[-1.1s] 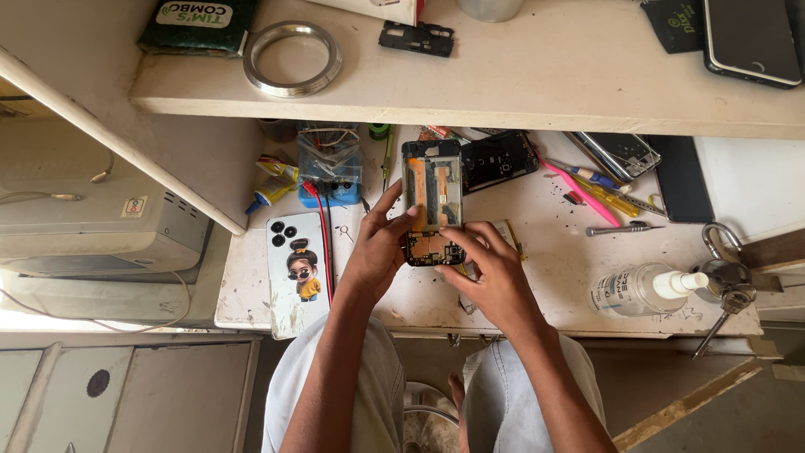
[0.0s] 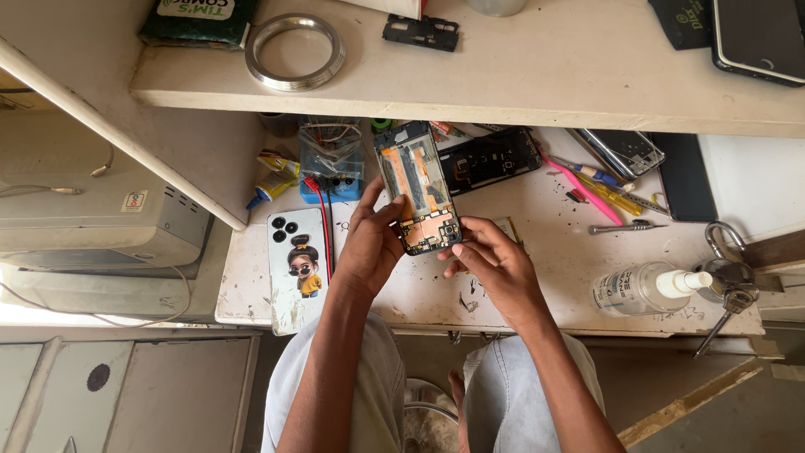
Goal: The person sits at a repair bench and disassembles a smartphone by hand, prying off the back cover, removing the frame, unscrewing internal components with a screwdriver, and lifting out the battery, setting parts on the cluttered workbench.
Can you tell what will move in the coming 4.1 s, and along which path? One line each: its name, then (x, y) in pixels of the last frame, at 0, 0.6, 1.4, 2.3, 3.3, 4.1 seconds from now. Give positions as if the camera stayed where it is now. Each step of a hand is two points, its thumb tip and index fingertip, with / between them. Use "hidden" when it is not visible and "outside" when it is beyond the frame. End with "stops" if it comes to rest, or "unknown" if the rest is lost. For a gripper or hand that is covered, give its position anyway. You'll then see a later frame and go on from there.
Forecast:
opened smartphone with exposed internals: (418, 187) (405, 192) (393, 198) (391, 202) (401, 205) (424, 213)
left hand: (398, 199)/(397, 171) (397, 184)/(398, 179) (346, 176)/(410, 156) (350, 175)/(416, 189) (380, 175)/(423, 196) (408, 194)/(412, 197)
right hand: (458, 247)/(451, 226) (430, 256)/(431, 231) (402, 277)/(413, 248) (444, 242)/(457, 227) (558, 224)/(566, 212) (480, 234)/(474, 223)

